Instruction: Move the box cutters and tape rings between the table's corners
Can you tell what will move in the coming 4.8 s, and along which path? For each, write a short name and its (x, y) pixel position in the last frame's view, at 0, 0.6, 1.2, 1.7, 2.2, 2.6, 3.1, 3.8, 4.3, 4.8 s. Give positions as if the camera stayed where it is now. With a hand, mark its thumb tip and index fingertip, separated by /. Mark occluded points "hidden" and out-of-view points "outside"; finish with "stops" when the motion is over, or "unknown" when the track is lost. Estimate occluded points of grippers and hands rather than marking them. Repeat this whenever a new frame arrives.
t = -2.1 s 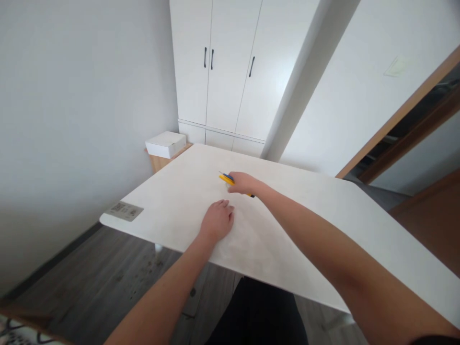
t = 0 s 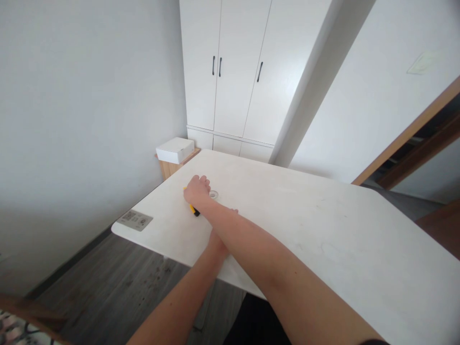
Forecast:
stack of clear tape rings: (213, 196) (213, 196) (213, 196) (213, 196) (210, 198) (209, 198) (209, 199) (295, 230) stops
right hand: (187, 188)/(195, 180) (255, 205)/(250, 204) (244, 199)/(240, 201) (212, 200)/(202, 193) (211, 202)/(204, 191) (211, 202)/(205, 194) (213, 204)/(204, 199) (299, 236)/(289, 224) stops

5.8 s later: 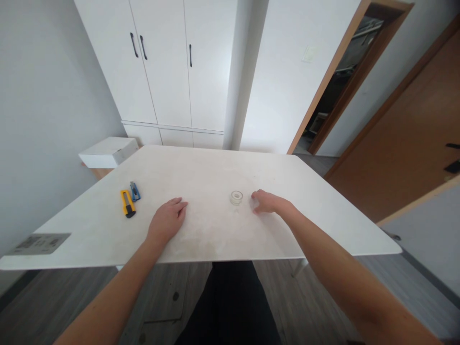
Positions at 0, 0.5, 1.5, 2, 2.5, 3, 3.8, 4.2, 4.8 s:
yellow box cutter: (127, 203) (127, 203) (127, 203) (127, 203) (127, 203) (127, 203) (151, 196) (310, 207) (314, 211)
stack of clear tape rings: (236, 197) (233, 199) (304, 193) stops
right hand: (256, 213)/(252, 200) (236, 208)/(229, 196) (303, 200)/(299, 191) (258, 202)/(259, 195) (245, 211)/(247, 201) (205, 198)/(204, 200) (161, 202)/(159, 199) (319, 211)/(310, 207) (296, 209)/(291, 204)

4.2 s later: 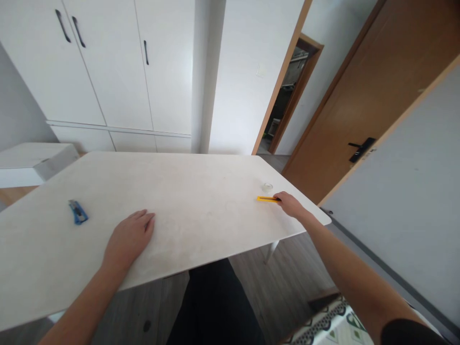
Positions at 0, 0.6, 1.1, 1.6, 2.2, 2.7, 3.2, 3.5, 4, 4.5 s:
blue box cutter: (78, 213) (78, 213) (78, 213) (79, 210) (273, 208) (276, 208) (280, 207) stops
right hand: (278, 202)/(271, 199) (261, 203)/(257, 199) (114, 211)/(116, 214) (94, 213)/(96, 210) (279, 209)/(273, 207) (279, 206)/(272, 201) (206, 216)/(208, 204) stops

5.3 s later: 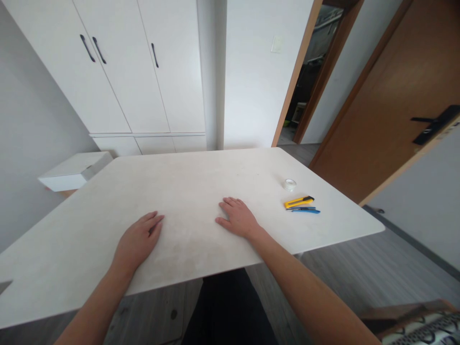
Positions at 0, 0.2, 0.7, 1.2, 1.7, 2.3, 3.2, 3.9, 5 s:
yellow box cutter: (299, 202) (299, 202) (299, 202) (299, 202) (299, 202) (299, 202) (293, 200) (282, 179) (129, 189)
blue box cutter: (305, 210) (305, 210) (305, 210) (305, 210) (305, 210) (305, 210) (297, 200) (284, 177) (131, 187)
stack of clear tape rings: (290, 184) (290, 184) (290, 184) (290, 184) (290, 184) (290, 184) (290, 184) (282, 185) (133, 206)
right hand: (216, 219)/(219, 205) (216, 219)/(219, 204) (216, 219)/(219, 205) (217, 219)/(219, 205) (217, 218)/(219, 205) (288, 203)/(283, 201) (302, 206)/(295, 199) (281, 186)/(283, 181) (126, 198)/(139, 192)

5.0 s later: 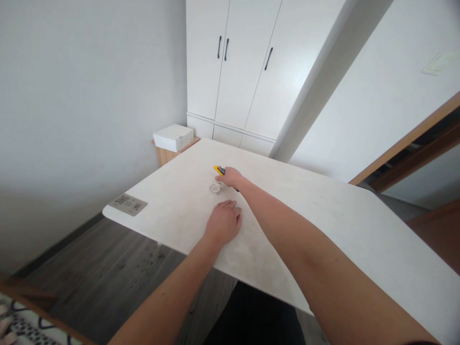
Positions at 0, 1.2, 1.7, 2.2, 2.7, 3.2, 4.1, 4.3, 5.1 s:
yellow box cutter: (220, 172) (199, 182) stops
blue box cutter: (223, 171) (205, 183) stops

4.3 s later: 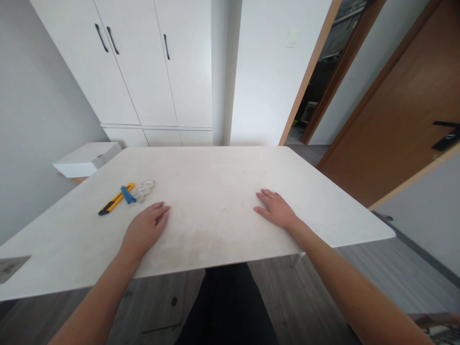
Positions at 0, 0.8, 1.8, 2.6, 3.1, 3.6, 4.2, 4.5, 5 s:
stack of clear tape rings: (145, 190) (145, 190) (145, 190) (144, 190) (136, 196) (132, 199) stops

